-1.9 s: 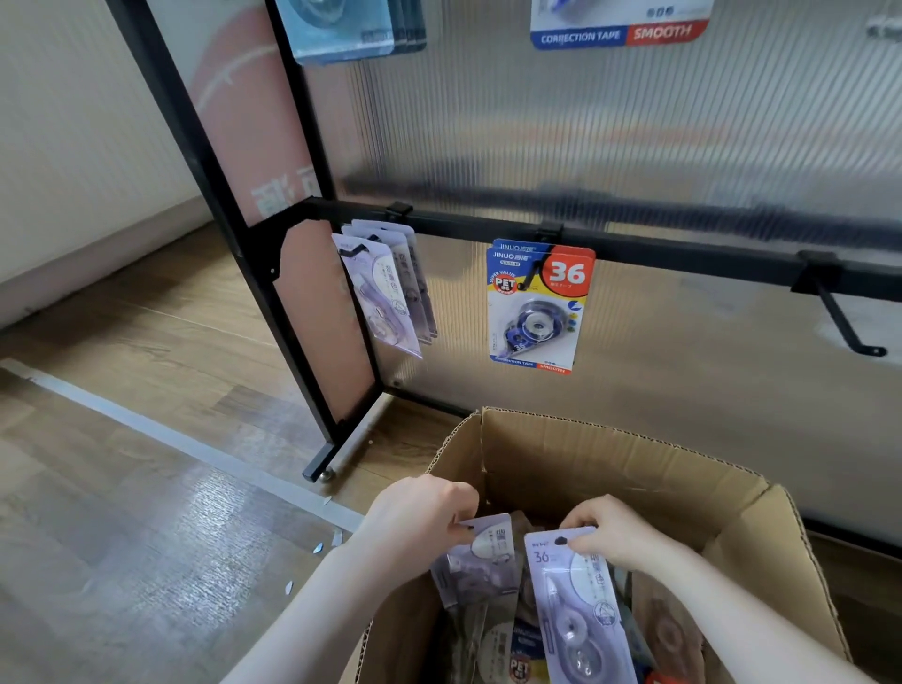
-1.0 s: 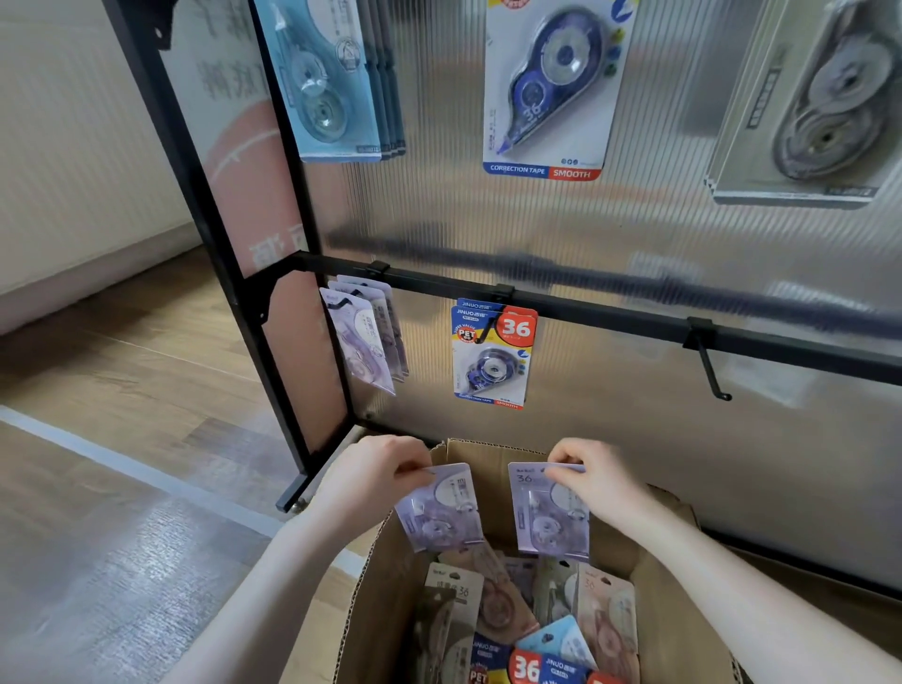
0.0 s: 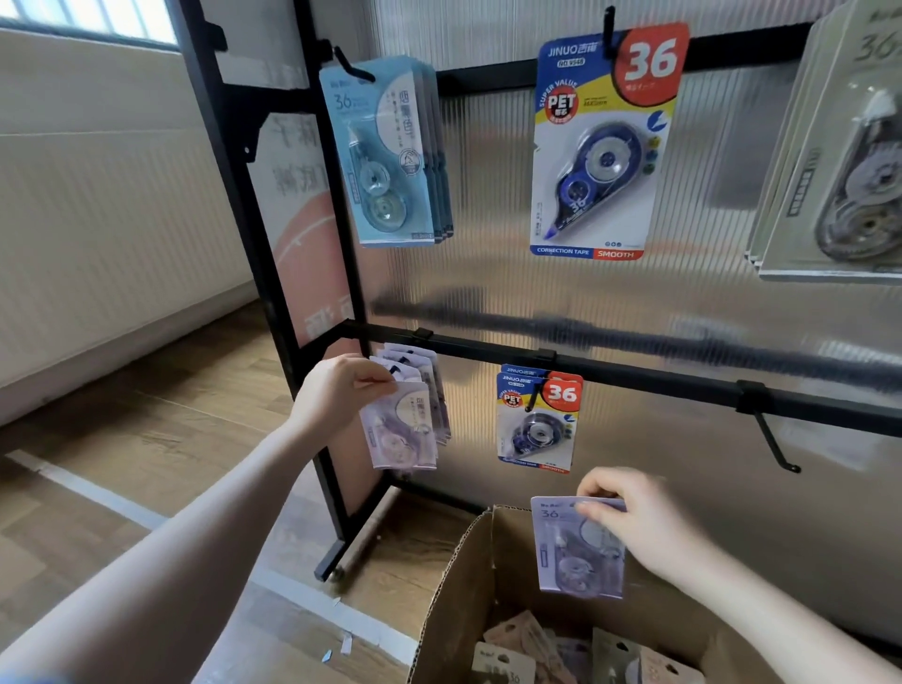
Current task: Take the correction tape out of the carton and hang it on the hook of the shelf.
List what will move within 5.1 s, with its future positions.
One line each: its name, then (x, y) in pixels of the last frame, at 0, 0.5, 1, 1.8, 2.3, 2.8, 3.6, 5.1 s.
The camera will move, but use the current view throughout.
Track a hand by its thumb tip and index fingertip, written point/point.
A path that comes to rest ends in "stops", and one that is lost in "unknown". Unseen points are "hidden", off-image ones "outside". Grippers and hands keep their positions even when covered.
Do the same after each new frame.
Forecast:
purple correction tape pack: (399, 424) (388, 418) (405, 412) (398, 406) stops
purple correction tape pack: (579, 547) (578, 551) (600, 560) (717, 571) (806, 533) (782, 525) (755, 478) (746, 463)
left hand: (392, 386)/(389, 382) (377, 367)/(380, 365) (371, 367)/(393, 361) (499, 451)/(487, 423) (586, 511)/(570, 467) (609, 521)/(596, 478) (607, 534)/(597, 489) (556, 602)/(541, 543)
right hand: (573, 501)/(581, 513) (573, 507)/(581, 518) (596, 518)/(602, 527) (727, 512)/(733, 531) (825, 467)/(823, 487) (809, 460)/(783, 454) (778, 415)/(747, 412) (698, 607)/(703, 555)

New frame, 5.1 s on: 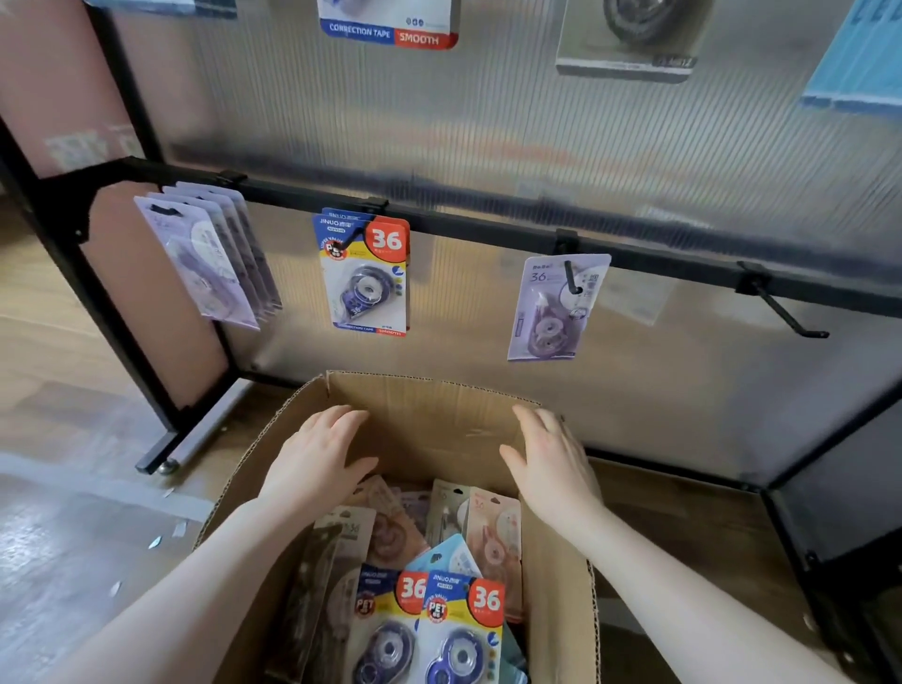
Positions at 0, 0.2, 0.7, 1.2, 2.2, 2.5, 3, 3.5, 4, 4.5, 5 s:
grey-green correction tape pack: (313, 592) (313, 592) (313, 592) (315, 600) (295, 565) (289, 556) (284, 558) (271, 492) (197, 372) (128, 319) (147, 325)
blue and red JINUO correction tape pack: (461, 635) (461, 635) (461, 635) (461, 635) (447, 669) (449, 666) (446, 664) (437, 531) (400, 383) (345, 296) (344, 294)
left hand: (377, 449)/(369, 400) (357, 466)/(361, 422) (342, 517)/(361, 495) (325, 552)/(346, 539) (333, 518)/(330, 523) (332, 520)/(331, 522) (331, 521)/(334, 521) (330, 460)/(332, 461) (280, 353)/(291, 359) (263, 330)/(275, 328) (283, 340)/(295, 339)
right hand: (502, 436)/(513, 395) (486, 442)/(496, 402) (485, 464)/(492, 422) (486, 463)/(492, 423) (452, 575)/(458, 561) (457, 597)/(460, 579) (448, 589)/(453, 584) (453, 502)/(460, 504) (414, 331)/(414, 338) (353, 238)/(362, 234) (330, 230)/(339, 222)

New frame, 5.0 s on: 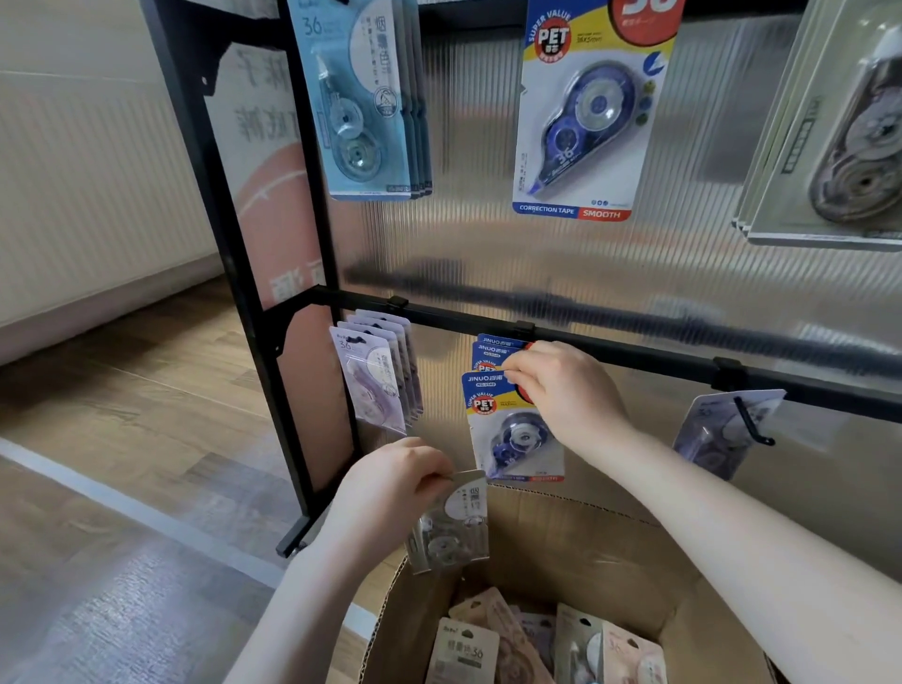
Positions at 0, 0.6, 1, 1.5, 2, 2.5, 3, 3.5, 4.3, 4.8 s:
grey-green correction tape pack: (448, 523) (455, 535) (458, 540) (489, 533) (645, 546) outside outside outside outside outside
blue and red JINUO correction tape pack: (513, 427) (504, 432) (507, 408) stops
left hand: (454, 467)/(462, 464) (463, 475)/(468, 474) (466, 480)/(471, 479) (510, 483)/(509, 484) (735, 500)/(715, 493) outside outside outside outside outside
right hand: (503, 367)/(505, 356) (500, 357)/(497, 357) (510, 354)/(508, 346) (605, 357)/(599, 335) outside/(898, 394) outside outside outside outside outside

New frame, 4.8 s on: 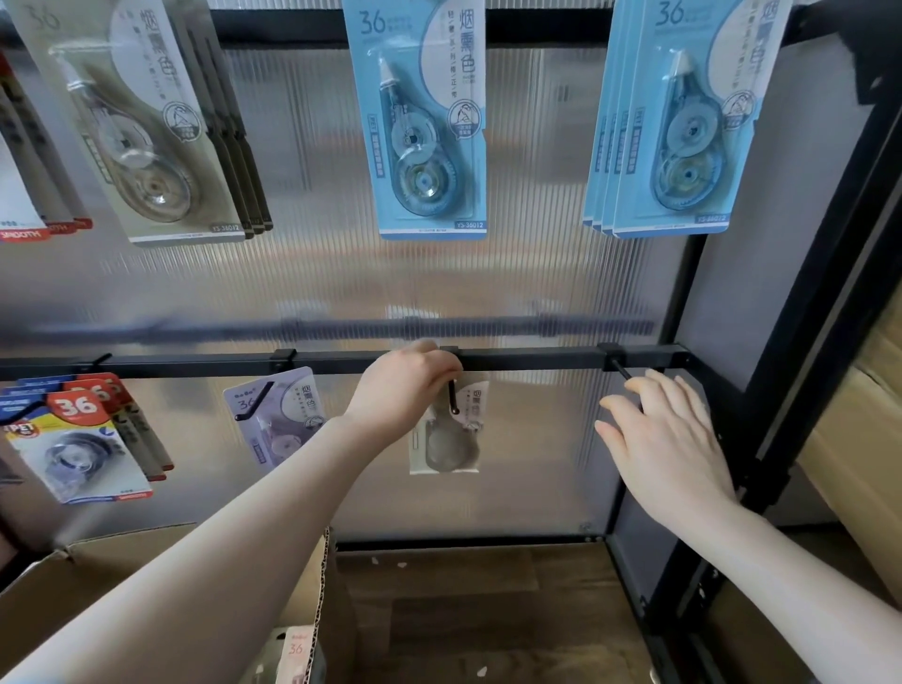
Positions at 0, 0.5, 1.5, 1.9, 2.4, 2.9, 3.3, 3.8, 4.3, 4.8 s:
purple correction tape pack with white back: outside outside outside outside outside outside outside outside (51, 648) (141, 518)
light blue correction tape pack: outside outside outside outside outside outside outside outside (211, 617) (342, 489)
left hand: (451, 364)/(457, 360) (357, 484)/(351, 440) (72, 649)/(90, 577) outside/(116, 636) outside outside outside (68, 659)/(82, 654) (79, 573)/(94, 562) (170, 442)/(191, 422)
right hand: (613, 438)/(621, 422) (552, 498)/(558, 467) (213, 585)/(235, 546) (203, 634)/(226, 597) (243, 663)/(258, 630) outside outside (220, 644)/(219, 666) (256, 539)/(258, 553) (361, 423)/(361, 433)

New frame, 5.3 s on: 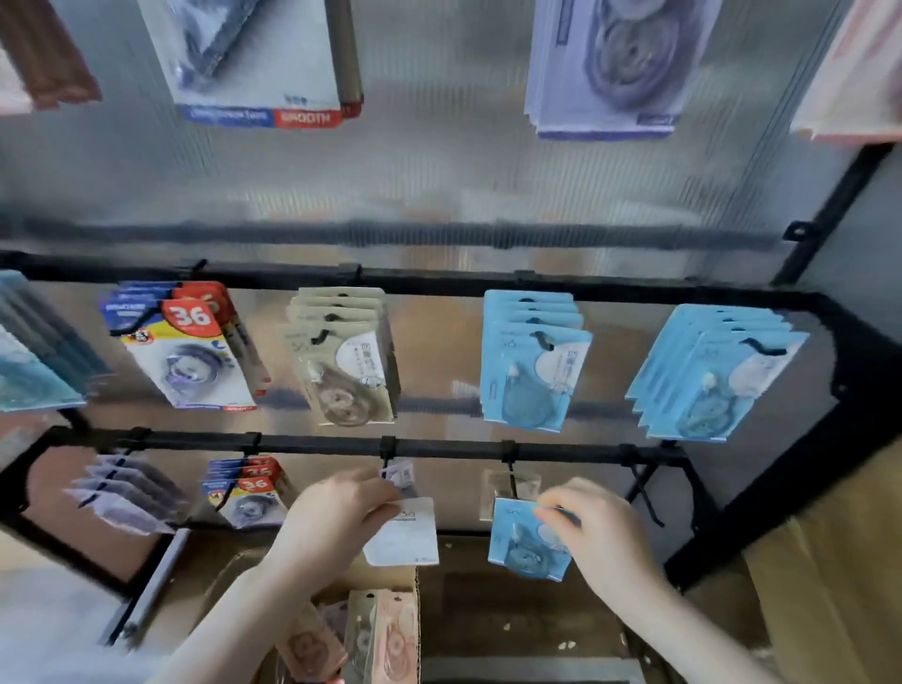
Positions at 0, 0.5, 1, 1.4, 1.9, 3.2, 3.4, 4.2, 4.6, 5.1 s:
purple correction tape pack with white back: (402, 532) (486, 520) (575, 530) (553, 559) (520, 570) (503, 600) (486, 589) (487, 580) (474, 590) (412, 600)
light blue correction tape pack: (531, 539) (629, 555) (689, 561) (655, 537) (634, 530) (629, 496) (627, 494) (619, 475) (616, 486) (625, 484)
left hand: (393, 507)/(400, 499) (463, 519)/(478, 499) (556, 504)/(550, 508) (544, 537)/(543, 534) (516, 550)/(514, 545) (489, 570)/(497, 559) (483, 575)/(487, 570) (487, 558)/(484, 551) (480, 564)/(479, 556) (414, 574)/(416, 557)
right hand: (540, 510)/(541, 521) (666, 513)/(661, 519) (732, 526)/(723, 525) (684, 507)/(675, 503) (642, 513)/(633, 511) (661, 509)/(644, 512) (651, 486)/(632, 485) (649, 472)/(629, 470) (622, 468)/(610, 469) (511, 486)/(506, 486)

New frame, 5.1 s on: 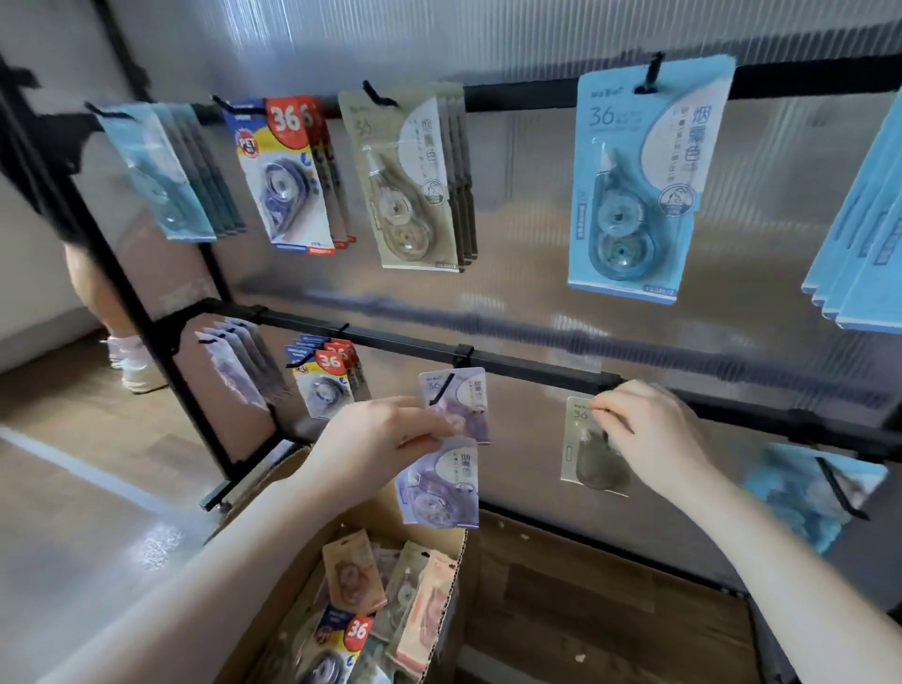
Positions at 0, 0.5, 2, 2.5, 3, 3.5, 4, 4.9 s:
purple correction tape pack with white back: (438, 484) (434, 448) (450, 417) stops
pink correction tape pack: (427, 611) (427, 611) (427, 611) (427, 611) (427, 611) (427, 611) (422, 604) (431, 632)
left hand: (442, 436)/(453, 434) (437, 407)/(446, 403) (450, 382)/(455, 383) (358, 455)/(364, 432) (330, 507)/(341, 487) (345, 525)/(357, 498) (350, 564)/(357, 524) (351, 554)/(350, 530)
right hand: (599, 407)/(592, 410) (547, 418)/(538, 411) (550, 419)/(543, 417) (504, 441)/(509, 440) (439, 498)/(442, 497) (418, 517)/(421, 510) (439, 572)/(440, 554) (434, 592)/(442, 571)

